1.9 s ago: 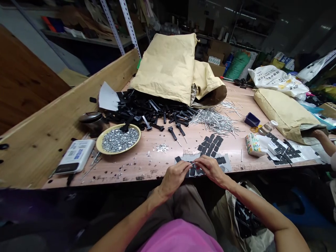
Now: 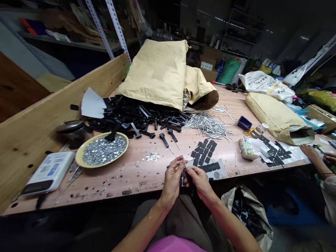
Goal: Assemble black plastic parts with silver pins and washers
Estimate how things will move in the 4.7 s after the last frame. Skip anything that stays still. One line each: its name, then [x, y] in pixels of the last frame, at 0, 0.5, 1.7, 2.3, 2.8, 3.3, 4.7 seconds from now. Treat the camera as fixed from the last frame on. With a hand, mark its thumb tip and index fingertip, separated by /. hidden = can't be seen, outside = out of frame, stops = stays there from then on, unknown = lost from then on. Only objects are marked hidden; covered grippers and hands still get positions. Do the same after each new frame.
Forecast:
black plastic part with silver pin: [173, 136] [173, 136] [168, 137] [134, 156] [133, 177] [143, 172] [159, 174]
left hand: [186, 161]/[187, 162] [181, 160]/[176, 156] [177, 144]/[178, 146] [133, 140]/[132, 143] [144, 158]/[149, 157] [152, 157]/[158, 155] [166, 168]/[172, 165]
right hand: [186, 168]/[181, 173] [212, 146]/[211, 150] [226, 164]/[225, 166] [171, 155]/[169, 156] [163, 151]/[160, 152] [152, 150]/[159, 148] [170, 162]/[169, 165]

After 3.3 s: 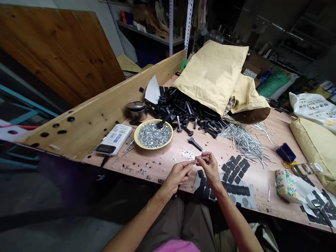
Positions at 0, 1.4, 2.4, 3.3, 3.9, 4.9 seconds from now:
black plastic part with silver pin: [183, 175] [199, 186] [221, 184] hidden hidden hidden
black plastic part with silver pin: [195, 144] [195, 144] [195, 144] [193, 149] [204, 155] [204, 170]
left hand: [196, 164]/[197, 162] [207, 183]/[210, 179] [228, 169]/[224, 166] [206, 154]/[202, 152] [220, 158]/[219, 160] [219, 170]/[218, 172]
right hand: [197, 157]/[202, 156] [214, 178]/[209, 180] [223, 177]/[218, 171] [240, 166]/[239, 167] [239, 175]/[237, 180] [234, 173]/[233, 177]

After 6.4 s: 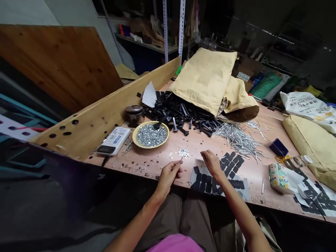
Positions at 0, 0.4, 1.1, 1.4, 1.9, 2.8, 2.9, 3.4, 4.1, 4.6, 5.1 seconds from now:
black plastic part with silver pin: [175, 170] [172, 164] [176, 162] [180, 165] [185, 168] [193, 178] [196, 177] [203, 181] [210, 183] [216, 184] hidden
left hand: [182, 163]/[183, 163] [181, 156]/[180, 155] [185, 155]/[187, 155] [189, 159]/[191, 158] [193, 166]/[195, 164] [199, 179]/[202, 180] [198, 179]/[202, 178] [204, 181]/[208, 182] [211, 185]/[215, 185] [221, 172]/[218, 169] [222, 167]/[218, 161]
right hand: [203, 156]/[199, 155] [197, 146]/[195, 146] [187, 149]/[185, 154] [190, 154]/[188, 157] [194, 163]/[192, 163] [203, 178]/[198, 178] [204, 177]/[199, 178] [212, 181]/[206, 180] [217, 184]/[214, 183] [220, 177]/[216, 178] [236, 164]/[233, 167]

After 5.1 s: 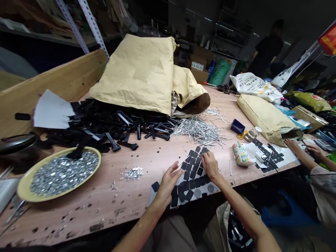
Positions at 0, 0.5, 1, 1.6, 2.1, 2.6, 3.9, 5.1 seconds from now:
bunch of black plastic parts: hidden hidden hidden hidden [165, 131] [168, 144] [144, 148] [148, 144]
left hand: [183, 169]/[179, 163] [174, 165]/[173, 161] [180, 161]/[181, 164] [174, 161]/[174, 161] [179, 165]/[184, 166] [161, 152]/[166, 142] [149, 140]/[153, 140] unknown
right hand: [201, 157]/[199, 161] [199, 161]/[200, 166] [194, 175]/[194, 177] [234, 191]/[232, 188] [164, 135]/[166, 132] [171, 140]/[168, 137] [164, 126]/[163, 125] [160, 143]/[158, 139]

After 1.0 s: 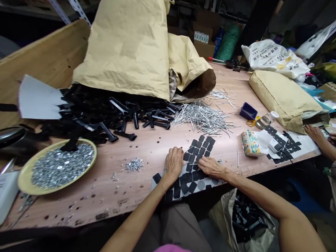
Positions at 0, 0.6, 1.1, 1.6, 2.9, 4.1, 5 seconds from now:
bunch of black plastic parts: hidden hidden [165, 119] [169, 134] [140, 139] [146, 135] [153, 151]
left hand: [182, 153]/[183, 155] [172, 156]/[174, 154] [181, 157]/[186, 159] [161, 143]/[166, 132] [145, 131]/[151, 130] unknown
right hand: [198, 167]/[198, 169] [242, 187]/[239, 183] [164, 124]/[166, 120] [172, 130]/[169, 126] [163, 113]/[162, 112] [159, 133]/[157, 129] [184, 157]/[181, 159]

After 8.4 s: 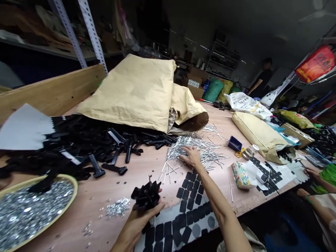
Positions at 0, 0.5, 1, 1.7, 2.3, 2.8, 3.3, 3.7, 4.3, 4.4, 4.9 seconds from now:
bunch of black plastic parts: [146, 196] [141, 207] [150, 212] [165, 206] [162, 210] [150, 204] [150, 197] [158, 196] [145, 202] [148, 196] [166, 200]
thin silver pin: hidden hidden hidden [180, 202] [172, 208] hidden hidden hidden hidden hidden hidden
thin silver pin: hidden hidden hidden hidden hidden hidden [203, 170] [168, 195] hidden hidden hidden
thin silver pin: hidden hidden hidden hidden hidden hidden hidden hidden [221, 171] [221, 170] [203, 175]
left hand: [164, 201]/[160, 190] [165, 214]/[159, 201] [172, 220]/[169, 207] [178, 220]/[176, 205] [172, 219]/[169, 211] [166, 209]/[162, 204] [167, 205]/[163, 201] [164, 206]/[161, 195] [160, 206]/[154, 201] [164, 206]/[158, 201] [172, 210]/[168, 202]
right hand: [179, 155]/[181, 148] [201, 162]/[199, 160] [217, 190]/[212, 192] [184, 201]/[185, 191] [175, 208]/[173, 204] [208, 172]/[207, 176] [205, 168]/[202, 171] [173, 192]/[175, 189] [219, 181]/[213, 180] [226, 184]/[220, 185] [203, 179]/[208, 171]

